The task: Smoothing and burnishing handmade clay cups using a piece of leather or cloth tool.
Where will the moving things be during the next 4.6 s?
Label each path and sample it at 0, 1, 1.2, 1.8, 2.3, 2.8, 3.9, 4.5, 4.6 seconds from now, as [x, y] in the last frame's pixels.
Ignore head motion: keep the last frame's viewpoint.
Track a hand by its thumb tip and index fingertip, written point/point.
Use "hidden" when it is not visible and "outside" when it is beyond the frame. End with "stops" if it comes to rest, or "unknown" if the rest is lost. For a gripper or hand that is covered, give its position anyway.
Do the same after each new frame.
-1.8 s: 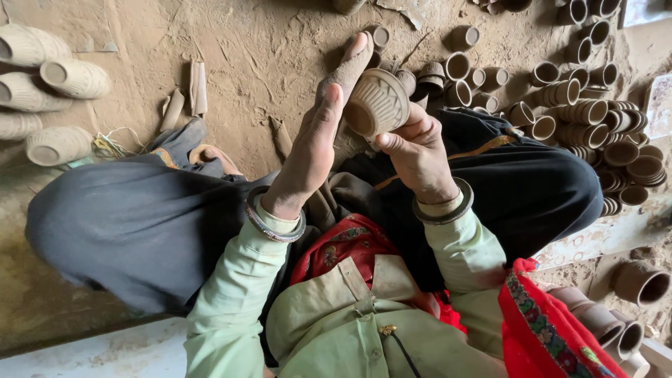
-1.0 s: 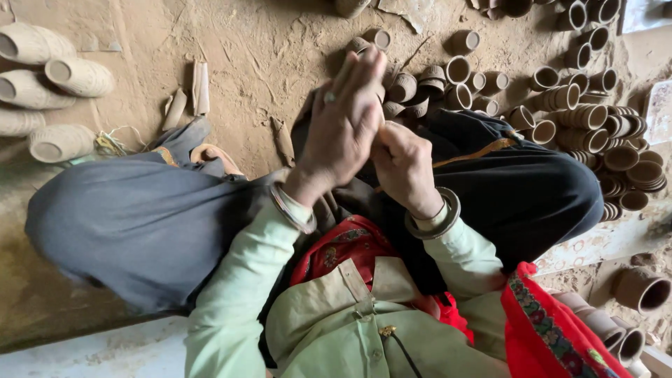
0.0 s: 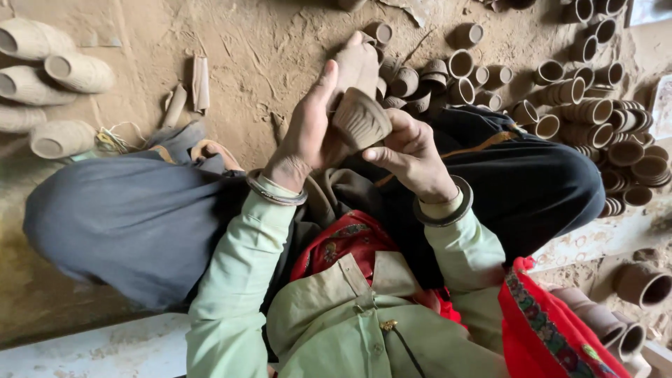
small patterned clay cup: [361, 120] [366, 123] [367, 124] [374, 124] [365, 129] [366, 109] [386, 140] [402, 140] [396, 138]
dusty leather burnishing piece: [354, 76] [315, 114] [314, 107] [307, 110] [359, 79] [343, 77] [361, 152] [379, 156] [328, 152]
left hand: [329, 66]/[364, 43] [386, 112]/[389, 58] [364, 86]/[369, 40] [355, 96]/[371, 48] [323, 75]/[369, 61] [330, 92]/[356, 59] [387, 180]/[388, 165] [398, 176]/[409, 146] [386, 178]/[405, 153]
right hand: [369, 152]/[366, 128] [373, 142]/[373, 136] [372, 147]/[370, 135] [370, 154]/[366, 129] [375, 155]/[364, 122] [392, 114]/[376, 83] [414, 112]/[370, 111] [420, 118]/[385, 117] [406, 124]/[383, 118]

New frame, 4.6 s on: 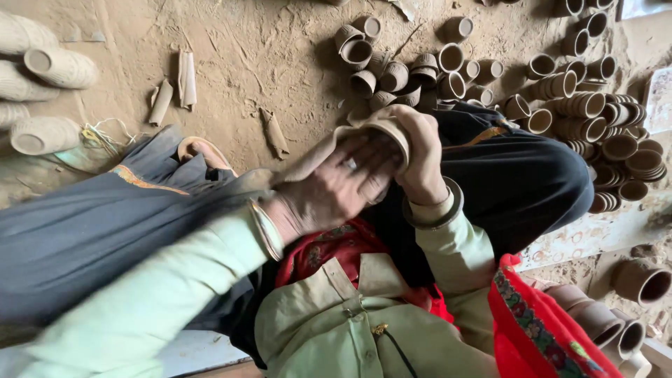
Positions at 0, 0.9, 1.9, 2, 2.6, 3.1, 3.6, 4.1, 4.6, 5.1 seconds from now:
small patterned clay cup: [388, 140] [400, 140] [398, 83] [353, 118] [414, 118] [359, 124] [152, 101] [92, 119] [109, 104] [109, 104]
dusty leather burnishing piece: [320, 154] [400, 162] [243, 71] [341, 74] [271, 87] [265, 154] [265, 154] [265, 154] [265, 154] [279, 130]
left hand: [378, 180]/[397, 156] [413, 180]/[418, 152] [267, 93]/[262, 59] [306, 96]/[321, 69] [282, 112]/[271, 90] [375, 153]/[339, 89] [166, 89]/[135, 76] [113, 101]/[99, 96] [193, 94]/[165, 68] [297, 147]/[296, 120]
right hand: [397, 126]/[375, 120] [420, 119]/[414, 100] [396, 102]/[405, 68] [361, 121]/[382, 86] [440, 83]/[395, 88] [387, 100]/[351, 100] [359, 107]/[347, 110] [362, 105]/[355, 106] [356, 115]/[350, 114] [324, 158]/[325, 155]

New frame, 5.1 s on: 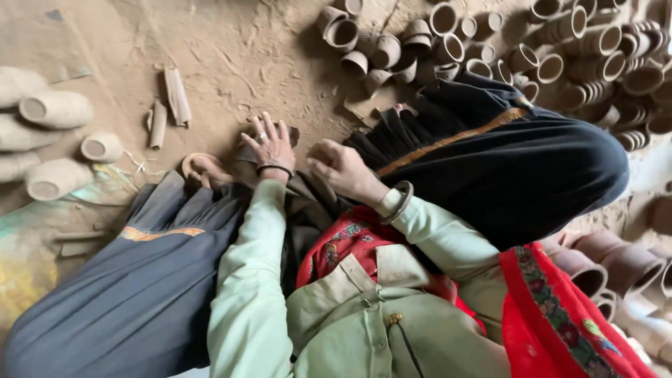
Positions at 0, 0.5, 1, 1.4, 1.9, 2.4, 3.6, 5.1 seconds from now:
small patterned clay cup: [377, 81] [377, 81] [289, 92] [302, 97] [335, 110] [294, 140] [263, 137] [242, 106]
dusty leather burnishing piece: [257, 147] [272, 113] [251, 124] [247, 109] [221, 107] [203, 123] [196, 120] [198, 132]
left hand: [290, 148]/[282, 121] [278, 123]/[273, 114] [255, 102]/[262, 102] [287, 97]/[291, 97] [226, 114]/[225, 103] [183, 140]/[165, 116] [189, 152]/[182, 131] [198, 150]/[190, 127]
right hand: [311, 160]/[312, 156] [337, 100]/[345, 90] [314, 88]/[313, 82] [314, 78]/[316, 85] [349, 82]/[313, 109] [295, 113]/[248, 149] [257, 120]/[221, 153] [278, 96]/[235, 105]

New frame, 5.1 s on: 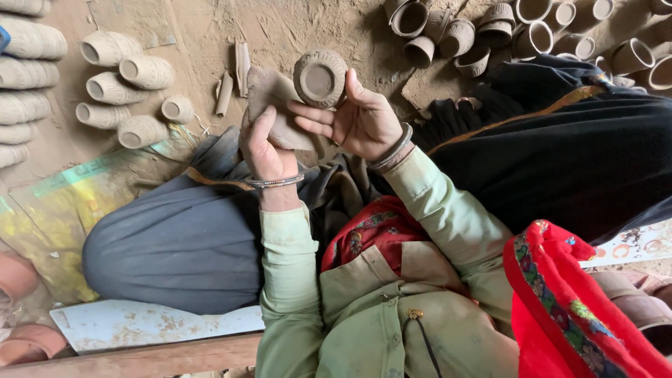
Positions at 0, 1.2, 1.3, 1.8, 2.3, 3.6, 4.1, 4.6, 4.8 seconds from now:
small patterned clay cup: [320, 79] [339, 92] [341, 92] [321, 96] [331, 89] [398, 66] hidden hidden hidden
dusty leather burnishing piece: [275, 105] [273, 110] [273, 113] [272, 120] [304, 119] [333, 65] [341, 105] [323, 83] [320, 76]
left hand: [267, 110]/[264, 85] [262, 115]/[254, 93] [258, 118]/[250, 97] [260, 130]/[260, 120] [305, 137]/[297, 101] [392, 62]/[393, 3] [410, 108]/[398, 47] [401, 63]/[402, 5] [394, 67]/[399, 9]
right hand: [356, 69]/[311, 71] [377, 60]/[328, 69] [377, 61]/[330, 68] [331, 131]/[322, 101] [341, 125]/[329, 94] [380, 108]/[381, 87] [376, 116]/[380, 100] [364, 131]/[363, 113] [365, 129]/[361, 105]

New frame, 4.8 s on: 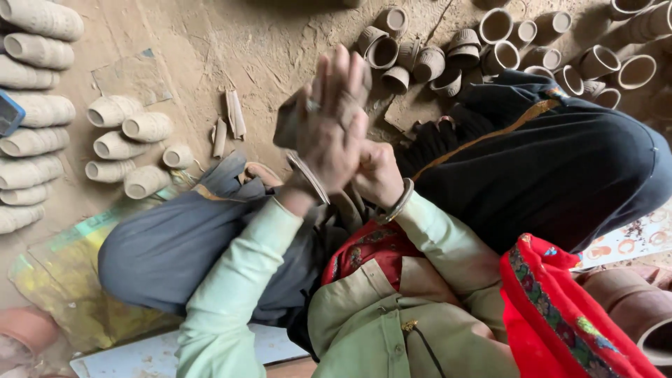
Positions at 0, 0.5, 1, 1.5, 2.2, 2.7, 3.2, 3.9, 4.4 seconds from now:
small patterned clay cup: hidden [330, 138] [345, 140] [338, 147] [329, 157] hidden hidden [329, 143] [334, 141]
dusty leather burnishing piece: [292, 118] [290, 102] [295, 129] [301, 155] [295, 155] [285, 139] [305, 144] [314, 109] [321, 128]
left hand: [355, 103]/[352, 58] [266, 74]/[285, 34] [344, 112]/[343, 61] [368, 129]/[367, 78] [297, 70]/[304, 30] [363, 110]/[368, 65] [386, 126]/[392, 89] [306, 78]/[326, 40] [315, 72]/[321, 31]
right hand: [339, 159]/[333, 139] [349, 161]/[342, 146] [340, 160]/[334, 141] [346, 161]/[339, 148] [344, 180]/[335, 162] [342, 171]/[336, 153] [334, 176]/[331, 161] [340, 165]/[332, 143] [341, 164]/[336, 147]

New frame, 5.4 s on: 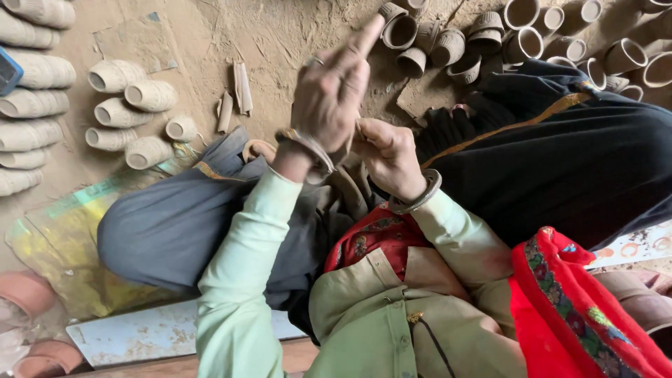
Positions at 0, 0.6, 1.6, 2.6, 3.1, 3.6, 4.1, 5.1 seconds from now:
small patterned clay cup: hidden hidden hidden [368, 147] [386, 115] [361, 94] [351, 92] [338, 111]
dusty leather burnishing piece: [342, 147] hidden hidden [328, 111] [297, 92] [314, 95] [309, 95] [316, 90]
left hand: [358, 71]/[369, 21] [360, 80]/[377, 22] [392, 95]/[401, 37] [296, 33]/outside [249, 36]/outside [284, 43]/[311, 4] [268, 41]/[305, 8] [293, 52]/[329, 17]
right hand: [350, 146]/[344, 137] [352, 158]/[346, 150] [414, 87]/[385, 104] [405, 93]/[386, 125] [393, 80]/[393, 101] [393, 80]/[370, 74] [390, 79]/[357, 73] [348, 140]/[332, 105]

